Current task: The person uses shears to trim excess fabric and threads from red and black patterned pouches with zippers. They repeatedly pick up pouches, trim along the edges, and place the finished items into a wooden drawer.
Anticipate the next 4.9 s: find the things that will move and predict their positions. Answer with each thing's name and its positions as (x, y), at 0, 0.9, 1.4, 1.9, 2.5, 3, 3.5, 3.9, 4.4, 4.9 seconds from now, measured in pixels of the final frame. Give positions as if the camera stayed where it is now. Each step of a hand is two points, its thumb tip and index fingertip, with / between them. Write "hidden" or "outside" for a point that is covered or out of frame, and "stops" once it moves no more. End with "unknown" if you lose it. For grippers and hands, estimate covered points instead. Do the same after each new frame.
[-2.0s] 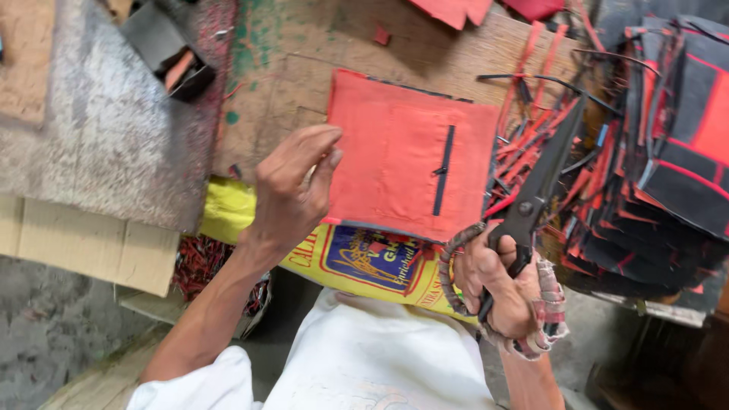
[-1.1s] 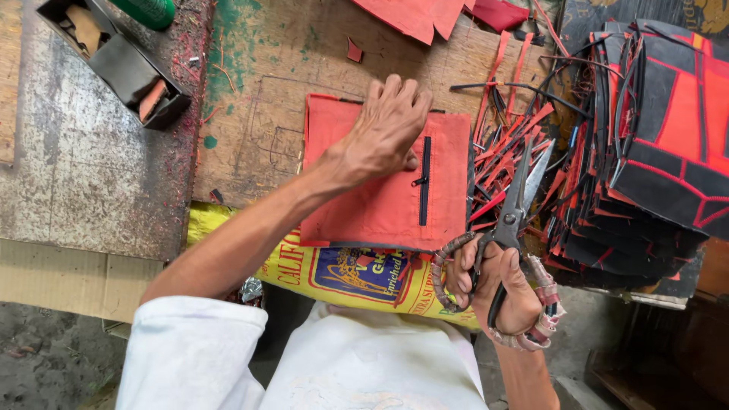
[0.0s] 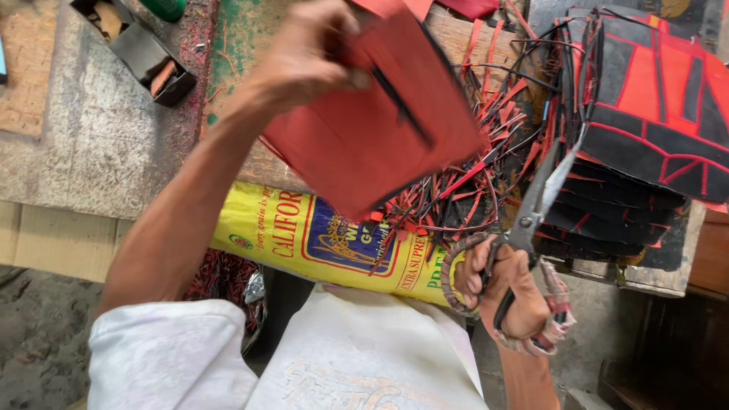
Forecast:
large shears with cloth-wrapped handles: (525, 225) (386, 190) (383, 187) (401, 176) (386, 167) (481, 198) (478, 198) (417, 182) (412, 150) (418, 155)
red and black patchwork zipper pouch: (370, 114) (418, 166) (417, 164) (414, 165) (416, 165) (396, 157) (337, 81) (365, 139) (286, 142) (271, 154)
cigarette: hidden hidden hidden hidden hidden hidden (685, 291) (685, 291) (685, 291) (667, 284)
left hand: (373, 92)/(367, 40) (362, 125)/(357, 126) (370, 125)/(360, 121) (371, 105)/(375, 93) (377, 103)/(369, 98) (364, 226)/(399, 177) (249, 136)/(255, 102) (263, 182)/(287, 156) (261, 182)/(266, 169) (252, 203)/(260, 185)
right hand: (531, 256)/(483, 266) (399, 198)/(385, 238) (392, 193)/(381, 232) (413, 183)/(397, 226) (396, 171)/(390, 214) (464, 210)/(456, 250) (479, 216)/(429, 212) (383, 194)/(394, 207) (425, 197)/(428, 183) (628, 258)/(639, 245)

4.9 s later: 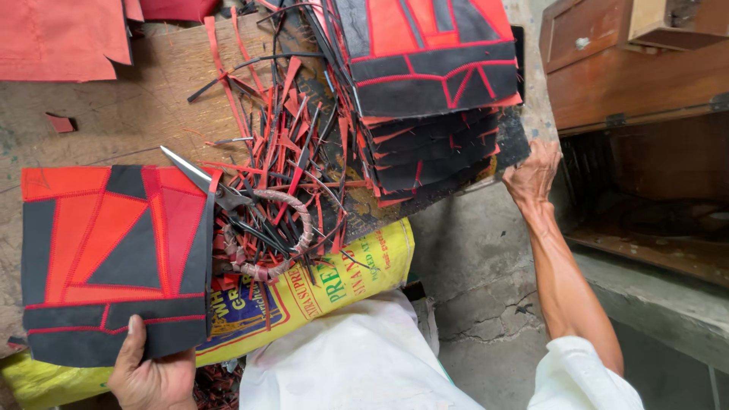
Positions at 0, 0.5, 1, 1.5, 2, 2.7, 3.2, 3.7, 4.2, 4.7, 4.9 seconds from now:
large shears with cloth-wrapped handles: (233, 200) (233, 200) (233, 200) (233, 200) (233, 200) (233, 200) (233, 200) (233, 200) (233, 200) (241, 214) (254, 209)
red and black patchwork zipper pouch: (116, 262) (123, 264) (170, 241) (170, 240) (165, 246) (160, 246) (132, 255) (129, 256) (133, 254) (116, 256) (79, 305)
cigarette: (536, 169) (535, 160) (530, 167) (526, 168) (528, 169) (532, 176) (540, 147) (553, 158) (537, 170) stops
left hand: (132, 321)/(133, 294) (142, 323)/(146, 296) (188, 298)/(195, 278) (192, 299)/(194, 282) (185, 307)/(175, 287) (176, 309)/(166, 288) (147, 318)/(148, 293) (145, 318)/(145, 293) (149, 314)/(150, 290) (189, 296)/(154, 270) (159, 320)/(131, 293)
right hand: (508, 152)/(510, 137) (522, 149)/(532, 148) (520, 152)/(532, 153) (510, 154)/(520, 151) (519, 151)/(528, 153) (526, 166)/(534, 163) (511, 160)/(527, 142) (491, 148)/(517, 124) (563, 141)/(573, 130) (303, 235)/(301, 210) (321, 226)/(319, 203)

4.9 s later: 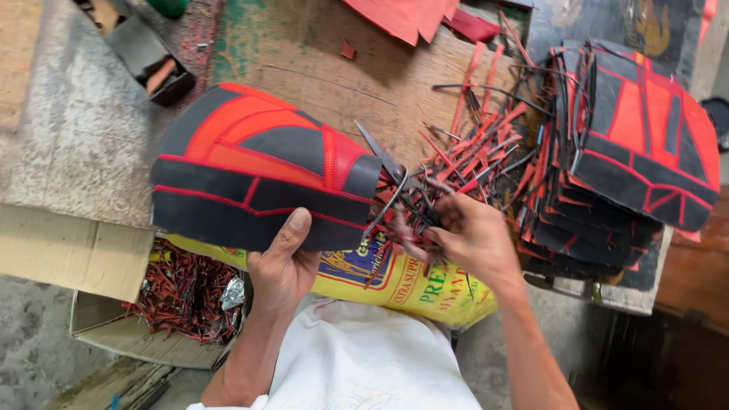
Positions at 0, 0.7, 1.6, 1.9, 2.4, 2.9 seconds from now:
large shears with cloth-wrapped handles: (404, 186) (507, 239) (403, 241) (403, 240) (436, 225) (421, 214)
red and black patchwork zipper pouch: (262, 171) (258, 84) (317, 125) (315, 123) (299, 150) (304, 119)
left hand: (301, 220)/(292, 187) (310, 155)/(317, 139) (370, 171)/(369, 159) (365, 175)/(374, 171) (310, 202)/(306, 184) (301, 200)/(288, 159)
right hand: (430, 233)/(439, 214) (477, 295)/(476, 281) (392, 271)/(387, 270) (389, 264)/(394, 288) (432, 245)/(419, 266) (435, 232)/(394, 245)

